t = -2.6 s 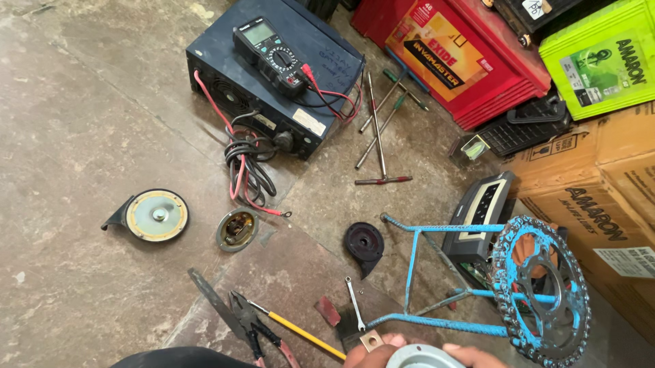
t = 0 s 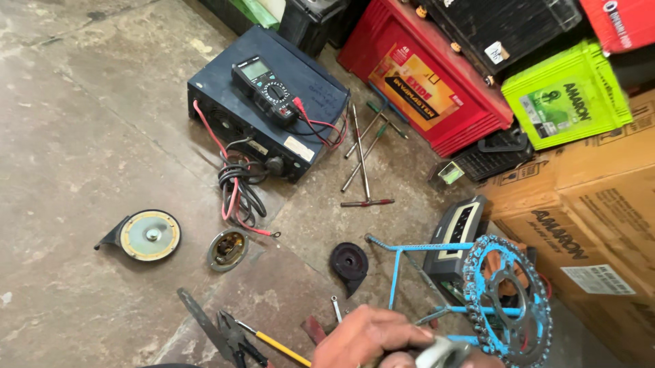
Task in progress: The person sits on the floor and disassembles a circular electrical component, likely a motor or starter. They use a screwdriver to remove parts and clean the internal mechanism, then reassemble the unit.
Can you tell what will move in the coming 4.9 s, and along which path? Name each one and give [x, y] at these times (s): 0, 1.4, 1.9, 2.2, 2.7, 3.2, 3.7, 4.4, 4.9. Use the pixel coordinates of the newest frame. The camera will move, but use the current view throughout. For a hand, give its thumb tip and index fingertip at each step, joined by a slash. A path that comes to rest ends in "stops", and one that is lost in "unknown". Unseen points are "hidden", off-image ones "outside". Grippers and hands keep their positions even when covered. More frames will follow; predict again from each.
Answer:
silver horn housing with orange plate: [442, 356] [340, 259] [331, 262] [332, 259] [342, 273] [345, 285] [345, 291] stops
reddish sandpaper piece: [314, 329] hidden [360, 284] [386, 271] [389, 272] [377, 285] [371, 285] [366, 287] [365, 289]
left hand: [410, 345]/[417, 337] [318, 250]/[334, 249] [321, 258]/[330, 257] [329, 258]/[334, 257] [342, 273]/[346, 271] [344, 280]/[346, 283] [344, 285]/[346, 288] [347, 291]/[349, 294] [346, 290]/[350, 294]
right hand: outside/[454, 331] [324, 330]/[331, 312] [351, 287]/[351, 280] [382, 275]/[384, 263] [387, 273]/[385, 260] [378, 277]/[373, 270] [374, 276]/[368, 271] [371, 275]/[365, 272] [370, 279]/[363, 277]

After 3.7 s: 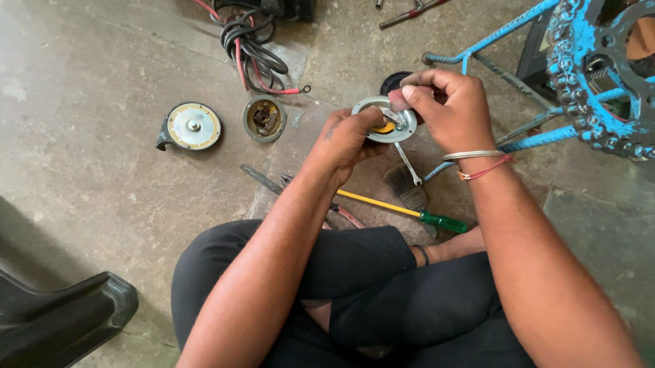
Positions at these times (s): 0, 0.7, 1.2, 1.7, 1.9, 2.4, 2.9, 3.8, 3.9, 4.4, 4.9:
reddish sandpaper piece: [400, 99] [390, 105] [389, 109] [390, 115] [390, 115] [384, 118] [382, 117] [380, 116] [377, 118] [386, 120] [386, 118]
left hand: [379, 113]/[388, 116] [383, 118]/[391, 122] [382, 116]/[392, 120] [383, 118]/[392, 123] [382, 117]/[392, 124] [384, 117]/[392, 127] [383, 114]/[392, 122] [373, 97]/[383, 110] [365, 85]/[380, 104] [375, 109]/[384, 99] [380, 116]/[390, 107]
right hand: [410, 89]/[404, 86] [407, 90]/[401, 90] [407, 95]/[400, 96] [406, 102]/[400, 103] [405, 103]/[400, 103] [400, 105]/[396, 105] [404, 106]/[393, 104] [407, 104]/[406, 103] [406, 109]/[405, 107] [408, 110]/[405, 106] [411, 108]/[406, 104]

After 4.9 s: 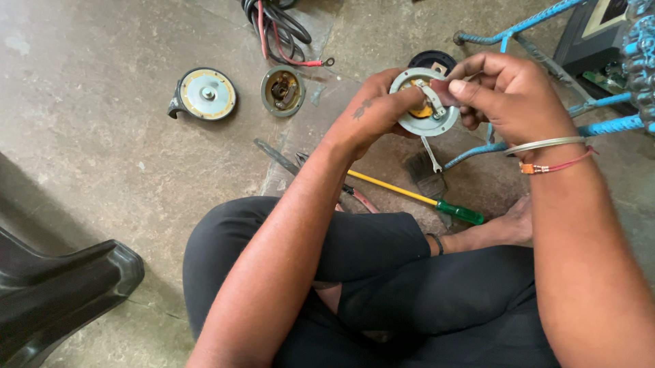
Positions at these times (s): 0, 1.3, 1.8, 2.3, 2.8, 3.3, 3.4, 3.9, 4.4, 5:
silver horn housing with orange plate: [425, 101] [421, 100] [421, 96] [427, 99] [425, 96] [424, 96] [424, 94] [412, 93] [417, 98] [418, 106]
reddish sandpaper piece: [444, 92] [442, 90] [441, 86] [446, 88] [443, 82] [443, 84] [441, 81] [429, 81] [434, 90] [436, 98]
left hand: [420, 93]/[428, 84] [420, 102]/[428, 78] [417, 99]/[423, 62] [426, 102]/[424, 57] [424, 100]/[417, 49] [423, 99]/[413, 47] [423, 98]/[412, 44] [395, 52]/[417, 56] [395, 50]/[421, 81] [411, 60]/[424, 69]
right hand: [456, 86]/[450, 82] [452, 86]/[453, 80] [454, 80]/[452, 76] [465, 82]/[462, 76] [460, 75]/[460, 72] [460, 78]/[454, 74] [461, 76]/[455, 72] [440, 84]/[442, 81] [448, 89]/[445, 87] [441, 104]/[442, 95]

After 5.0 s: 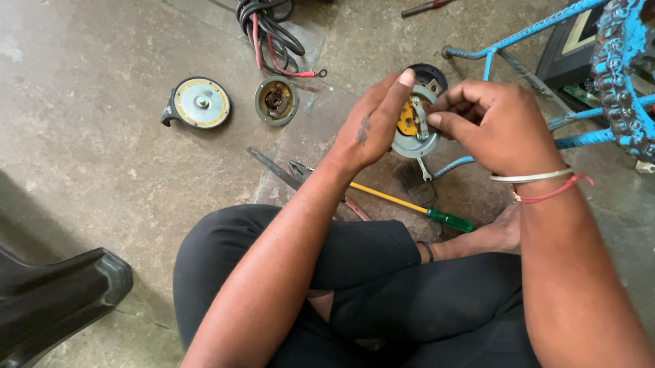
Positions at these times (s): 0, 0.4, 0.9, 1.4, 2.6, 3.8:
silver horn housing with orange plate: [413, 120] [411, 117] [420, 125] [420, 123] [379, 69] [380, 74]
reddish sandpaper piece: [431, 112] [430, 111] [439, 121] [438, 115] [451, 97] [443, 98]
left hand: [408, 76]/[419, 84] [403, 72]/[409, 86] [419, 79]/[433, 91] [412, 78]/[424, 94] [375, 67]/[371, 40] [378, 73]/[370, 53]
right hand: [435, 119]/[437, 110] [434, 115]/[431, 109] [445, 123]/[442, 122] [443, 116]/[441, 117] [462, 97]/[454, 88] [452, 100]/[444, 89]

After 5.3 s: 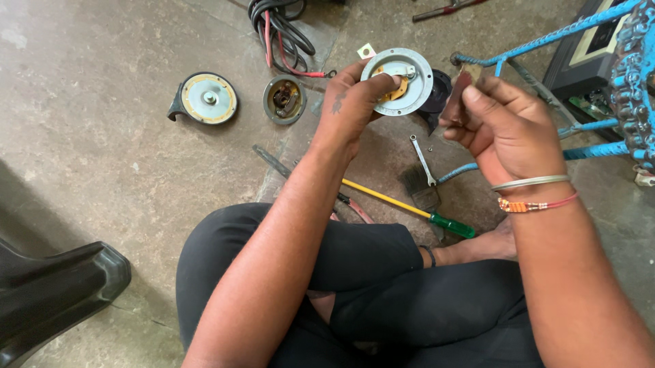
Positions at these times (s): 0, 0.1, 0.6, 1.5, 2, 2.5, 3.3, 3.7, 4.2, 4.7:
silver horn housing with orange plate: [397, 82] [399, 81] [399, 87] [403, 84] [395, 84] [401, 88] [414, 65] hidden [414, 126] [354, 171]
reddish sandpaper piece: [460, 96] [458, 99] [467, 95] [435, 121] [388, 173] [390, 178] [407, 163] [407, 163] hidden hidden
left hand: [394, 79]/[396, 64] [396, 79]/[399, 66] [400, 83]/[406, 76] [394, 80]/[404, 78] [397, 82]/[405, 78] [401, 83]/[413, 78] [382, 42]/[426, 69] [383, 31]/[440, 71] [376, 115]/[378, 108] [360, 151]/[354, 140]
right hand: [473, 95]/[465, 88] [468, 97]/[463, 91] [473, 95]/[479, 83] [442, 114]/[444, 106] [391, 173]/[387, 162] [394, 178]/[389, 165] [375, 259]/[381, 243] [384, 254]/[389, 238] [404, 194]/[406, 187] [394, 185]/[394, 180]

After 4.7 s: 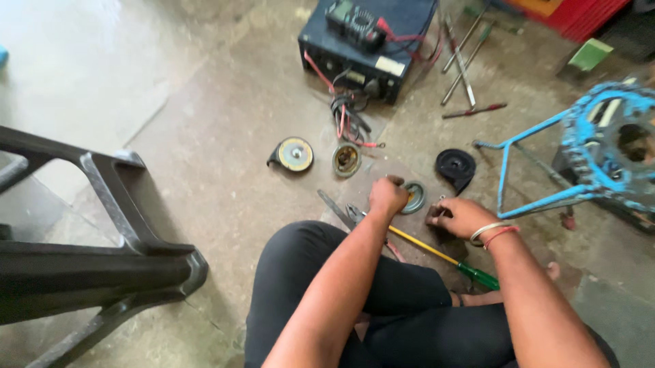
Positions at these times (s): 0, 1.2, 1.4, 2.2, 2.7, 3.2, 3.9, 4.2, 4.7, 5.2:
silver horn housing with orange plate: [410, 197] [390, 160] [390, 160] [390, 160] [390, 160] [390, 160] [390, 160] [390, 160] hidden hidden
metal horn housing with copper coil: [346, 159] [346, 159] [346, 159] [402, 158] [432, 180] [404, 190] [388, 203] [381, 206] [373, 193] [372, 190]
yellow screwdriver with green handle: [435, 252] [435, 252] [435, 252] [435, 252] [435, 252] [435, 252] [435, 252] [432, 255] [427, 260] [447, 165]
left hand: [404, 190]/[400, 181] [393, 176]/[408, 172] [347, 173]/[345, 159] [339, 184]/[345, 174] [370, 165]/[405, 148] [364, 166]/[409, 148] [358, 171]/[405, 170] [356, 172]/[404, 175] [345, 165]/[397, 156] [343, 161]/[394, 153]
right hand: [432, 223]/[432, 219] [390, 189]/[391, 162] [397, 197]/[405, 179] [408, 152]/[400, 149] [461, 185]/[466, 182] [443, 207]/[448, 200] [414, 213]/[408, 218] [415, 218]/[409, 216] [420, 212]/[416, 198] [471, 181]/[460, 177]

